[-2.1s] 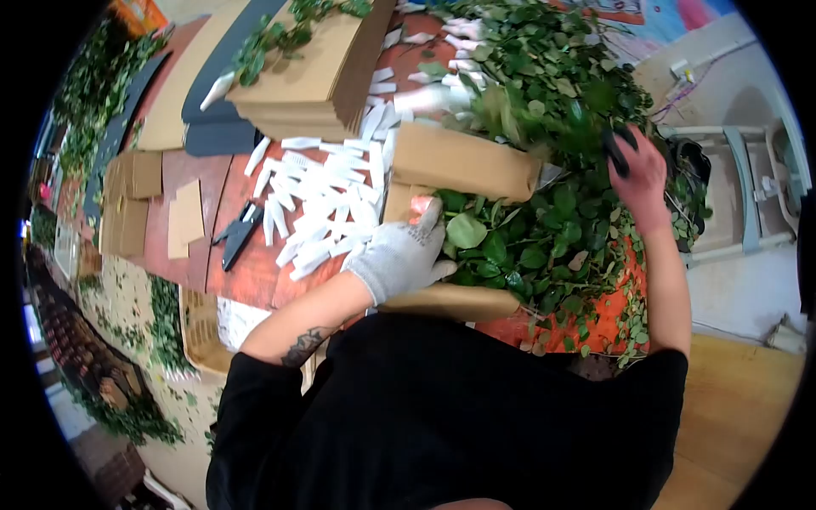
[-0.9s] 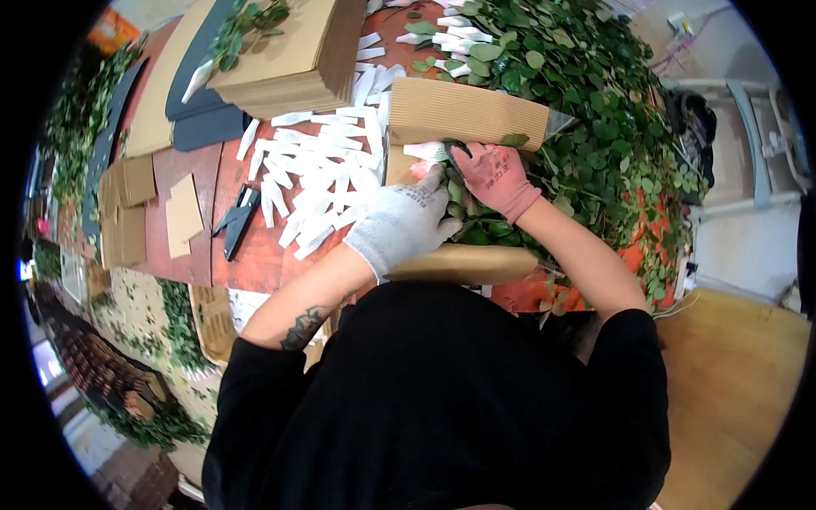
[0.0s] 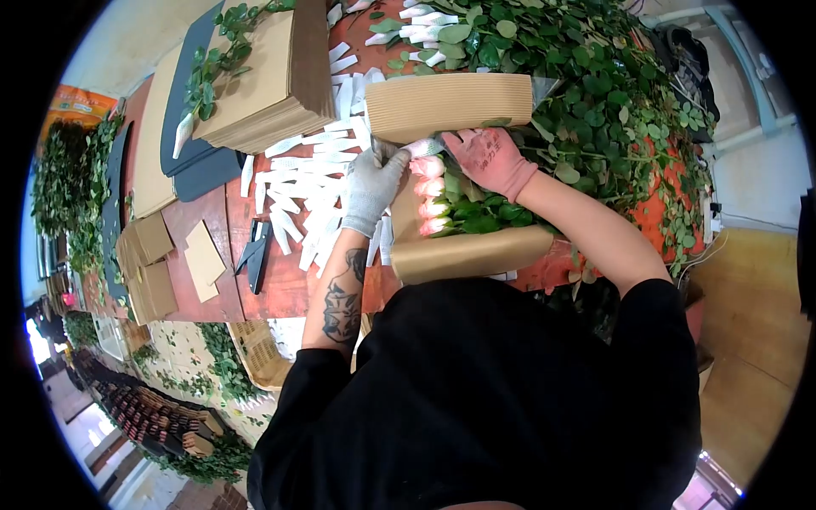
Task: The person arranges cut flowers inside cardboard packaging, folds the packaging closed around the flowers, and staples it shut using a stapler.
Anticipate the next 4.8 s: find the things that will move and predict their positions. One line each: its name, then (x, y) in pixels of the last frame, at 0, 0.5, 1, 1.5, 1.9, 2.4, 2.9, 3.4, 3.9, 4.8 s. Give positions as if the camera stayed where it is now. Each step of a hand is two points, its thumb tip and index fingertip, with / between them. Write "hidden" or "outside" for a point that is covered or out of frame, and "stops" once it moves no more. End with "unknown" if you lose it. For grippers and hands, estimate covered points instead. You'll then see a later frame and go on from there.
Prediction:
corrugated cardboard wrapping sheet: (459, 191) (459, 191) (459, 191) (459, 191) (459, 191) (459, 191) (459, 191) (459, 191) (459, 191) (464, 244)
left hand: (408, 153)/(401, 166) (424, 190)/(426, 161) (408, 187)/(425, 167) (403, 181)/(424, 168) (401, 178)/(423, 166) (428, 184)/(424, 173) (432, 190)/(427, 168) (422, 204)/(424, 166) (366, 177)/(368, 164) (392, 191)/(401, 168)
right hand: (457, 148)/(444, 132) (456, 152)/(442, 139) (458, 166)/(450, 151) (447, 181)/(444, 158) (457, 196)/(454, 178) (462, 206)/(455, 184) (457, 204)/(452, 196) (462, 226)/(450, 210) (462, 225)/(451, 208) (531, 290)/(518, 261)

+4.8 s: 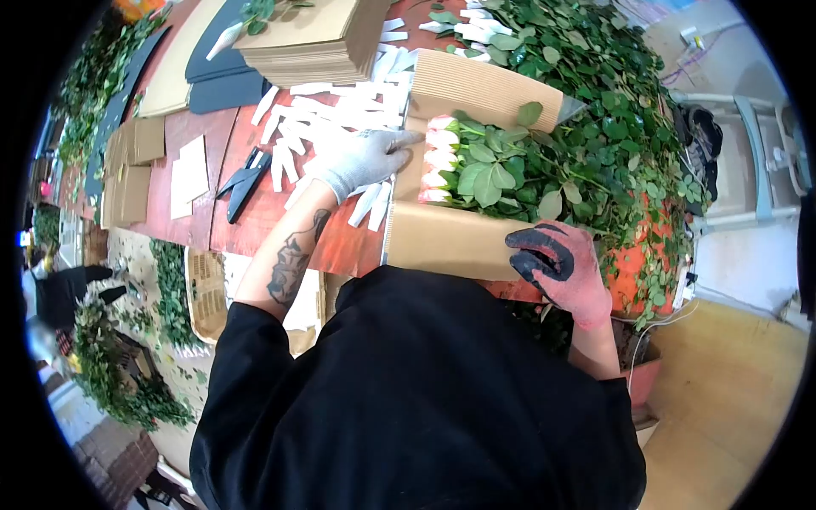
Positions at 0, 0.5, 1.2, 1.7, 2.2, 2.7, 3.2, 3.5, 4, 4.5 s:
black plier stapler: (245, 180) (245, 180) (245, 180) (244, 183) (255, 185) (335, 99) (377, 86) (251, 133) (253, 201) (253, 201)
corrugated cardboard wrapping sheet: (472, 210) (460, 239) (471, 165) (459, 157) (464, 162) stops
small rectangular cardboard card: (194, 168) (194, 168) (194, 168) (194, 168) (194, 168) (194, 168) (194, 168) (194, 168) (194, 164) (304, 138)
left hand: (409, 153)/(422, 137) (378, 276)/(385, 270) (425, 127)/(414, 112) (252, 199)/(225, 183) (262, 205)/(278, 186) (323, 100)/(296, 72) (372, 78)/(349, 52) (270, 138)/(251, 103) (203, 171)/(183, 162) (282, 146)/(287, 141)
right hand: (526, 272)/(522, 238) (492, 314)/(492, 267) (472, 190)/(454, 155) (474, 191)/(454, 150) (461, 193)/(446, 152) (465, 198)/(446, 154) (467, 199)/(440, 152) (464, 204)/(442, 155) (470, 235)/(456, 198) (459, 206)/(448, 150)

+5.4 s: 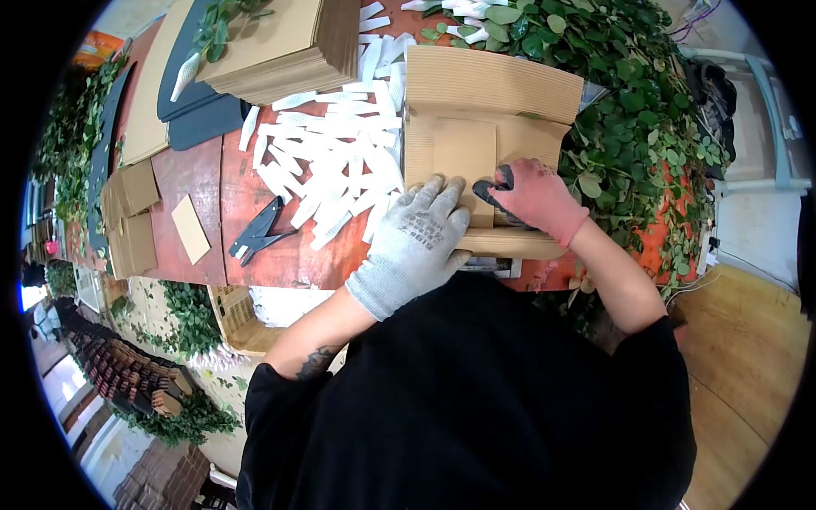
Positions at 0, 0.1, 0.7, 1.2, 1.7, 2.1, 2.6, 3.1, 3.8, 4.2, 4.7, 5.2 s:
pink rose with leafy stem: hidden hidden hidden hidden hidden hidden hidden outside outside (695, 3) hidden hidden
left hand: (463, 255)/(464, 207) (463, 252)/(464, 205) (462, 254)/(470, 206) (469, 255)/(477, 206) (469, 251)/(478, 207) (476, 254)/(475, 212) (483, 247)/(492, 194) outside outside (504, 5)/(477, 3) outside outside
right hand: (486, 193)/(504, 180) (485, 196)/(503, 180) (478, 192)/(462, 157) (480, 186)/(463, 155) (482, 186)/(461, 154) (529, 79)/(518, 44) (539, 24)/(539, 17) outside outside (674, 12)/(681, 3) (735, 70)/(741, 62) (741, 79)/(746, 67)

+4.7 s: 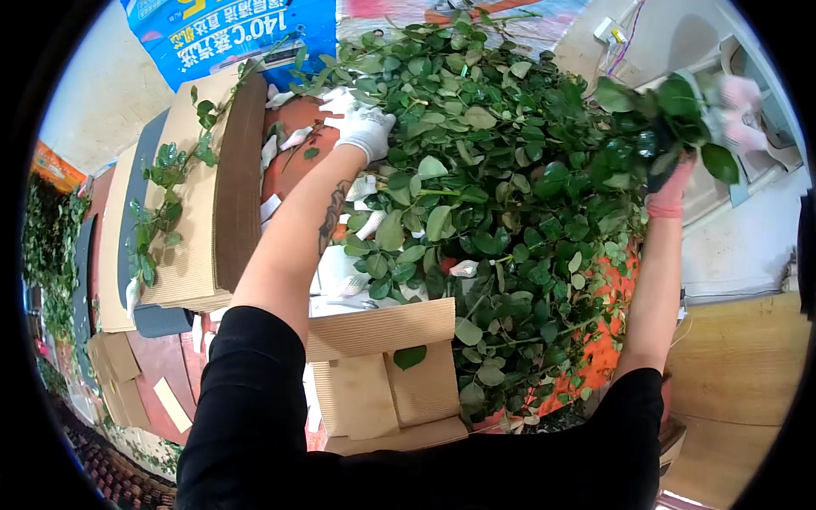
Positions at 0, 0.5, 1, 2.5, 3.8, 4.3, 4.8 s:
pink rose with leafy stem: (745, 134) (757, 130) (607, 142) (516, 274) (748, 175) hidden hidden
pink rose with leafy stem: (739, 112) (740, 120) (604, 97) (496, 255) (762, 207) hidden hidden
pink rose with leafy stem: (739, 92) (752, 96) (572, 105) (476, 262) (747, 239) hidden hidden
left hand: (382, 142)/(386, 126) (407, 95)/(413, 90) (390, 182)/(379, 168) (399, 122)/(391, 122) (404, 152)/(393, 135) (430, 185)/(443, 145) (433, 183)/(437, 139)
right hand: (664, 138)/(671, 120) (672, 142)/(678, 122) (594, 133)/(589, 108) (543, 224)/(553, 181) (679, 201)/(670, 176) (738, 154)/(751, 139) unknown

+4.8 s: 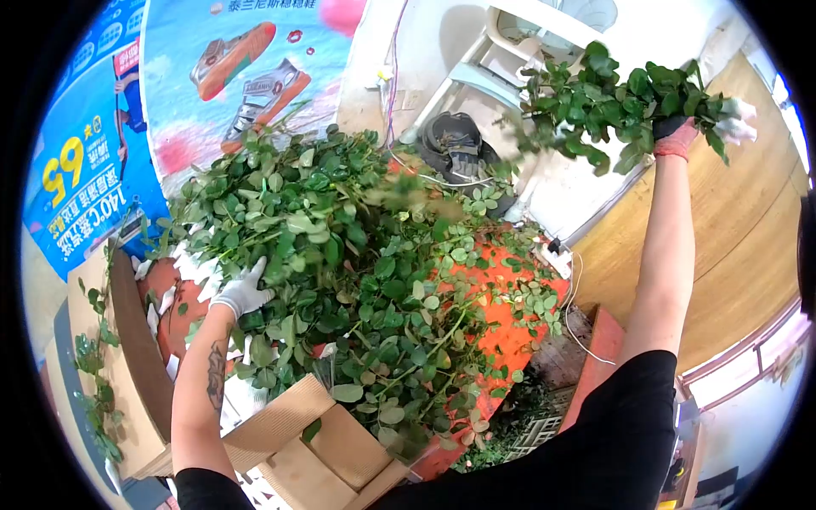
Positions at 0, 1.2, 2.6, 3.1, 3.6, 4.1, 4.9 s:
pink rose with leafy stem: (736, 130) (330, 489) (328, 490) (330, 504) stops
pink rose with leafy stem: hidden (331, 478) (327, 499) hidden hidden hidden (317, 494)
pink rose with leafy stem: hidden (309, 487) (292, 495) stops
rose with white mesh sleeve: hidden (301, 480) (286, 469) stops
white mesh bud sleeve: hidden (326, 490) (325, 493) outside hidden hidden hidden
white mesh bud sleeve: hidden (326, 481) (324, 500) hidden hidden hidden (310, 508)
white mesh bud sleeve: hidden (307, 486) (291, 492) stops
left hand: (271, 294)/(260, 256) outside outside/(305, 505) outside outside outside outside/(301, 508)
right hand: (664, 93)/(673, 79) (383, 466)/(335, 434) (353, 487)/(326, 475) (355, 497)/(339, 488) (358, 496)/(336, 494) outside (344, 486)/(321, 485)

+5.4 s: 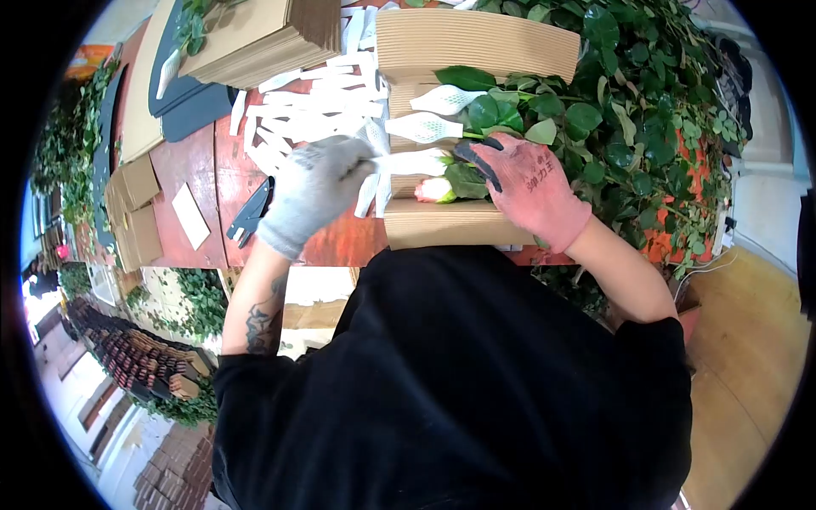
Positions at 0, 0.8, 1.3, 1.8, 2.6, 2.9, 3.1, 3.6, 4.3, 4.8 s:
pink rose with leafy stem: (426, 127) (440, 132) (445, 136) (443, 130) (439, 144) hidden hidden hidden hidden (440, 139)
white mesh bud sleeve: (423, 127) (435, 133) (444, 137) (333, 124) hidden hidden hidden hidden hidden hidden
left hand: (364, 165)/(363, 153) (434, 200)/(444, 177) (416, 140)/(419, 130) (330, 131)/(329, 120) (439, 198)/(447, 161) (449, 188)/(448, 140) (447, 187)/(447, 143) (449, 187)/(449, 142) (445, 186)/(443, 147) (424, 113)/(423, 93)
right hand: (492, 181)/(474, 151) (496, 147)/(470, 118) (497, 150)/(471, 117) (494, 140)/(474, 117) (502, 151)/(474, 131) (496, 121)/(490, 84) (500, 122)/(486, 95) unknown

